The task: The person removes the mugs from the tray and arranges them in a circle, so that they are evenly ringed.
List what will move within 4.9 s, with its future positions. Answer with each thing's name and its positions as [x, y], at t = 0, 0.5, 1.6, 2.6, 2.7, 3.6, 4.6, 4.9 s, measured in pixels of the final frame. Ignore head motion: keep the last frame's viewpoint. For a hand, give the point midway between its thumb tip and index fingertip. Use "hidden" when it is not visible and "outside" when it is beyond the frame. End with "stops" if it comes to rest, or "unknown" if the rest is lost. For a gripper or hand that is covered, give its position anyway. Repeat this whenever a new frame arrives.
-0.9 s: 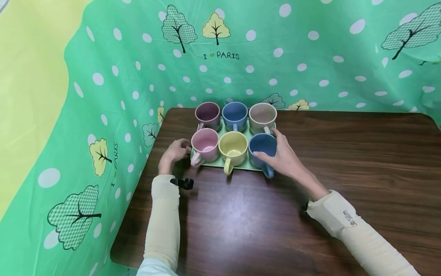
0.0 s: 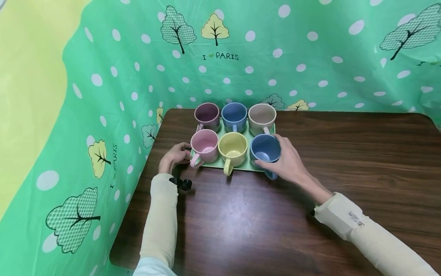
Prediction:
large blue mug: [265, 152] [294, 145] [337, 138] [344, 137] [344, 137] [347, 134] stops
right hand: [272, 147] [302, 141] [351, 130] [359, 127] [358, 127] [359, 124] [311, 116] [297, 114]

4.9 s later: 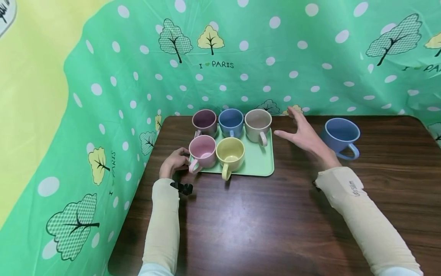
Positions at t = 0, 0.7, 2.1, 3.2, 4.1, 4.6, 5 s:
beige mug: [258, 125] [258, 125] [265, 127] [281, 133] [300, 142] [319, 149] [333, 157]
right hand: [291, 118] [269, 119] [273, 122] [288, 127] [311, 136] [331, 144] [346, 152]

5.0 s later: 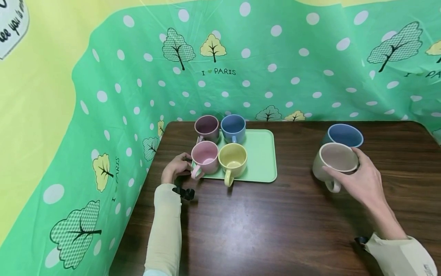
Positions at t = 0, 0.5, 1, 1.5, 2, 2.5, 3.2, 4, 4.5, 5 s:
beige mug: [336, 163] [345, 166] [354, 167] [359, 167] [366, 166] stops
right hand: [349, 158] [360, 160] [370, 162] [375, 162] [384, 159] [383, 151] [328, 135] [268, 143] [248, 152] [241, 156]

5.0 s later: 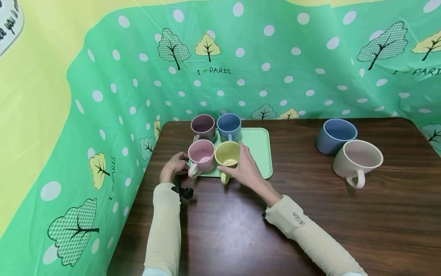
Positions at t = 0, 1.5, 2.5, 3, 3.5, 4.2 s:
yellow mug: [227, 157] [291, 172] [341, 185] [350, 184] [356, 185] [361, 188]
right hand: [237, 154] [300, 167] [352, 182] [361, 182] [367, 183] [373, 185]

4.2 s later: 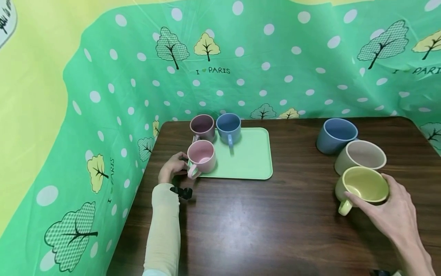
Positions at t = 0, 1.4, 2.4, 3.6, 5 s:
right hand: [374, 185] [380, 176] [290, 130] [242, 123] [239, 125]

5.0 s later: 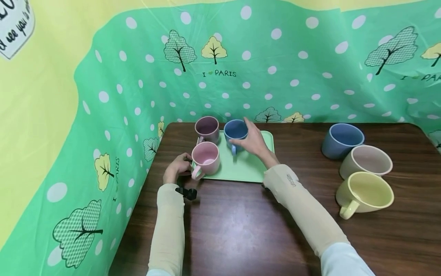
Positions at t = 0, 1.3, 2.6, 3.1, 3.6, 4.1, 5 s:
small blue mug: [236, 134] [287, 166] [314, 182] [321, 183] [324, 183] stops
right hand: [244, 128] [298, 161] [328, 177] [335, 181] [337, 181] [337, 179] [259, 163]

